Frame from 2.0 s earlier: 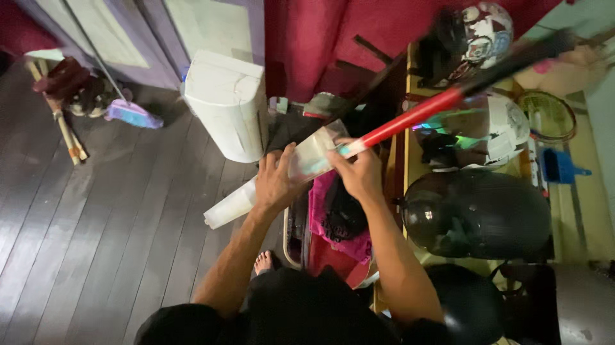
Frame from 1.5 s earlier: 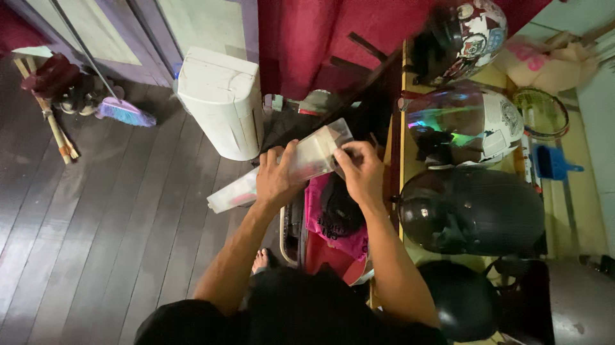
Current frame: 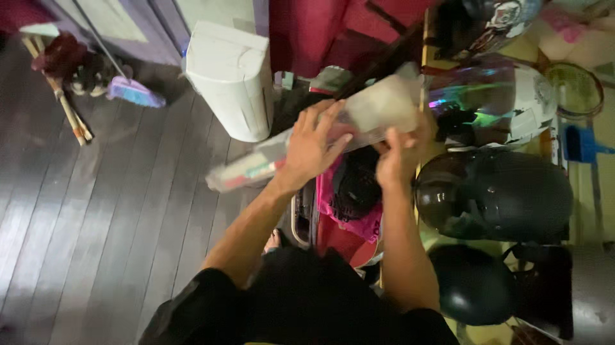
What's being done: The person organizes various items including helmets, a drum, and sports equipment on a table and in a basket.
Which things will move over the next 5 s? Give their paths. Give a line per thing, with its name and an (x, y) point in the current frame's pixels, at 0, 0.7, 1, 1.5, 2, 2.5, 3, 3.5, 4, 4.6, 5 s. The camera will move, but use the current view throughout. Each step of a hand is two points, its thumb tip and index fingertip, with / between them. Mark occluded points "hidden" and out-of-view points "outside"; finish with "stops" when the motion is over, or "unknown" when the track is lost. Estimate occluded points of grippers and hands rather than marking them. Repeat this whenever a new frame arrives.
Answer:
long clear plastic case: (317, 134) (313, 156) (323, 150) (334, 141) (399, 157) (434, 93) (432, 75) (423, 84) (405, 106) (377, 142) (365, 146)
red and black fishing rod: (317, 142) (304, 173) hidden hidden hidden hidden hidden (400, 101) hidden hidden hidden
orange fishing rod: hidden hidden hidden hidden hidden (527, 84) (506, 110) (523, 131) (587, 141) outside outside
left hand: (349, 138)/(341, 101) (330, 145)/(343, 121) (329, 147)/(329, 139) (323, 149)/(326, 147) (409, 140)/(430, 136) (435, 74)/(450, 69) (439, 61)/(448, 56) (435, 66)/(445, 63) (428, 80)/(434, 74) (414, 103)/(417, 97) (406, 110)/(408, 103)
right hand: (391, 130)/(414, 112) (336, 152)/(356, 127) (335, 155)/(356, 135) (341, 161)/(364, 133) (551, 152)/(563, 143) (515, 131)/(527, 129) (494, 141)/(502, 141) (517, 130)/(519, 128) (574, 155)/(577, 150) outside outside

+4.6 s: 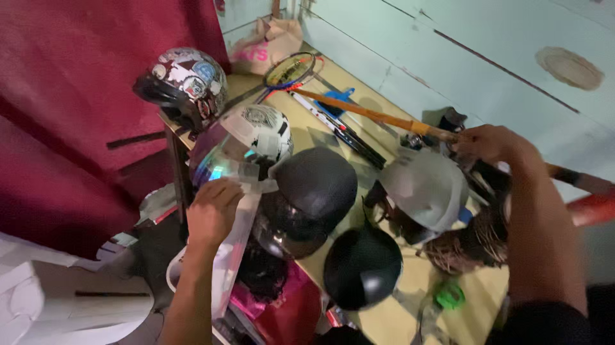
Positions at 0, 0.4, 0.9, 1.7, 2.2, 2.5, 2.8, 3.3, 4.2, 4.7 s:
long clear plastic case: (235, 240) (229, 250) (221, 273) (160, 308) outside outside outside outside outside outside
orange fishing rod: (437, 133) (443, 176) (459, 248) (349, 269) (292, 226) (351, 224) (331, 244) (277, 223) (208, 232) (205, 288)
left hand: (240, 194)/(238, 189) (238, 202)/(235, 198) (224, 229)/(223, 224) (143, 296)/(140, 292) (90, 344)/(89, 337) (108, 342)/(107, 336) (159, 341)/(162, 335) outside (170, 328)/(165, 327) (160, 336)/(161, 334)
right hand: (458, 149)/(463, 147) (474, 203)/(474, 195) (495, 296)/(498, 282) outside (279, 322)/(286, 332) (281, 312)/(286, 305) (295, 285)/(299, 266) (258, 244)/(250, 230) (174, 299)/(185, 296) (182, 305)/(192, 298)

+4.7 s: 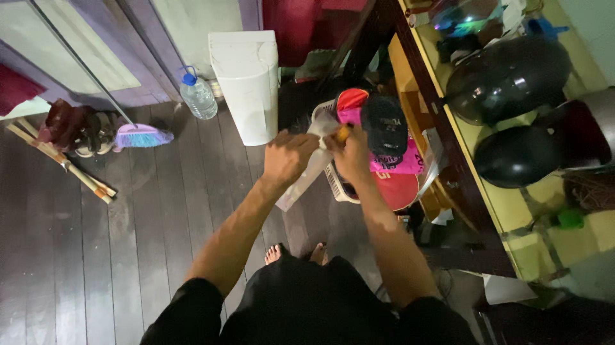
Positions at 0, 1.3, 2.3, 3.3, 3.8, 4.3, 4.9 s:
long clear plastic case: (309, 168) (339, 124) (331, 136) (357, 117) (327, 152) (323, 186) (342, 181)
orange fishing rod: (341, 134) (368, 121) (356, 134) (380, 113) (352, 139) (345, 170) (433, 145)
left hand: (311, 144)/(314, 142) (322, 145)/(311, 128) (311, 149)/(303, 134) (330, 135)/(321, 116) (323, 161)/(313, 145) (314, 193)/(311, 179) (348, 177)/(341, 156)
right hand: (324, 135)/(331, 135) (369, 116)/(374, 105) (420, 71)/(417, 68) (451, 72)/(449, 63) (351, 133)/(350, 129) (348, 162)/(348, 159) (527, 109)/(514, 103)

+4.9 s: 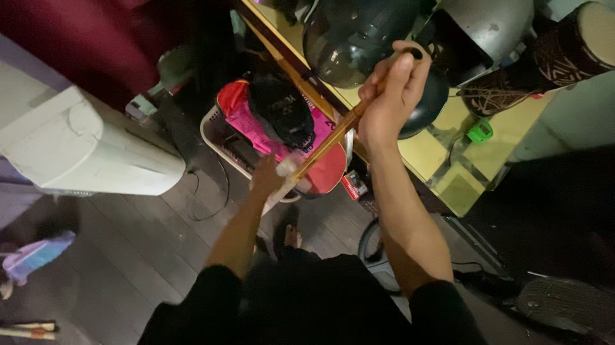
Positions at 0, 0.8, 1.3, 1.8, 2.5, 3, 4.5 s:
long clear plastic case: (282, 182) (281, 175) (203, 265) stops
red and black fishing rod: hidden (270, 193) (234, 234) (201, 271) stops
orange fishing rod: (336, 132) (339, 35) (255, 91) (246, 96) (123, 203) (153, 192) (208, 193)
left hand: (290, 167)/(273, 148) (357, 35)/outside (293, 131)/(283, 128) (273, 147)/(268, 149) (183, 186)/(167, 173) (199, 172)/(196, 169) (249, 171)/(237, 169)
right hand: (408, 59)/(396, 51) (308, 121)/(313, 103) (321, 184)/(323, 184) (304, 164)/(298, 160) (284, 111)/(302, 104) (344, 44)/(308, 51) (346, 103)/(340, 104)

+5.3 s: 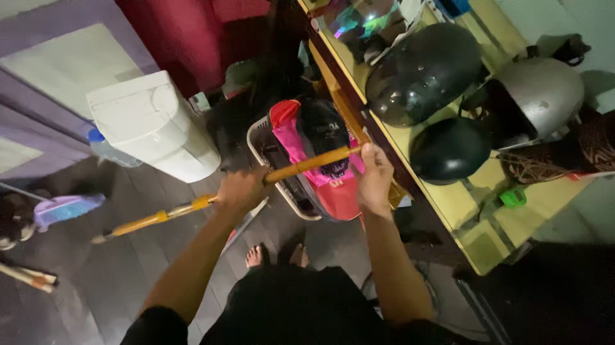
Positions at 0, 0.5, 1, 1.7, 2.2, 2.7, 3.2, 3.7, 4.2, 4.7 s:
long clear plastic case: (245, 222) (245, 222) (245, 222) (245, 222) (203, 198) (124, 173) (92, 222) (49, 267) (35, 274) (104, 210)
red and black fishing rod: (236, 233) (236, 233) (236, 233) (236, 233) (204, 203) (142, 186) hidden hidden hidden hidden
orange fishing rod: (240, 187) (248, 190) (304, 172) (290, 181) (276, 203) (285, 144) (318, 87) (355, 66) (344, 83) (307, 100)
left hand: (273, 185)/(267, 177) (278, 182)/(268, 179) (262, 214)/(252, 208) (256, 237)/(249, 230) (257, 229)/(249, 214) (225, 237)/(206, 224) (205, 202)/(183, 186) (186, 212)/(160, 193) (186, 215)/(165, 194) (208, 185)/(189, 166)
right hand: (368, 147)/(360, 147) (345, 152)/(342, 141) (348, 130)/(342, 133) (278, 204)/(281, 198) (272, 219)/(274, 216) (270, 163)/(274, 156) (357, 34)/(341, 18) (424, 20)/(394, 28) (404, 37)/(415, 11) (271, 116)/(266, 105)

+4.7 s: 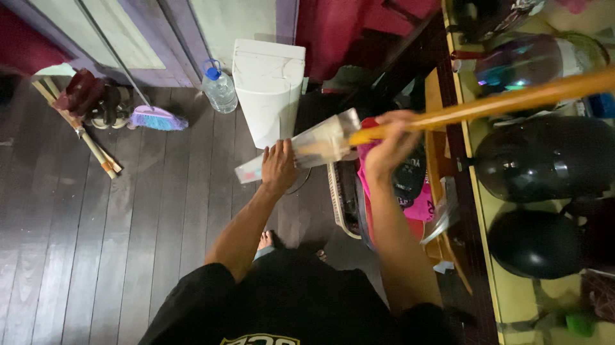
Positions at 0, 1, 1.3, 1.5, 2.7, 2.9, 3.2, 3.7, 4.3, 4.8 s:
long clear plastic case: (300, 149) (299, 146) (302, 146) (310, 146) (411, 105) (424, 78) (410, 63) (400, 68) (418, 67) (414, 74)
orange fishing rod: (442, 117) (317, 144) (310, 149) (316, 152) hidden hidden (403, 69) hidden hidden (401, 83)
left hand: (297, 163)/(288, 141) (291, 159)/(286, 138) (288, 163)/(282, 142) (296, 175)/(286, 150) (380, 135)/(377, 104) (390, 112)/(391, 80) (398, 66)/(399, 54) (393, 52)/(395, 45) (411, 64)/(411, 51) (406, 61)/(403, 52)
right hand: (403, 121)/(397, 110) (340, 138)/(345, 131) (351, 143)/(354, 140) (342, 155)/(347, 149) (439, 105)/(428, 107) (441, 78)/(431, 85) (413, 68)/(407, 76) (386, 92)/(390, 92) (427, 106)/(432, 102) (420, 103)/(422, 98)

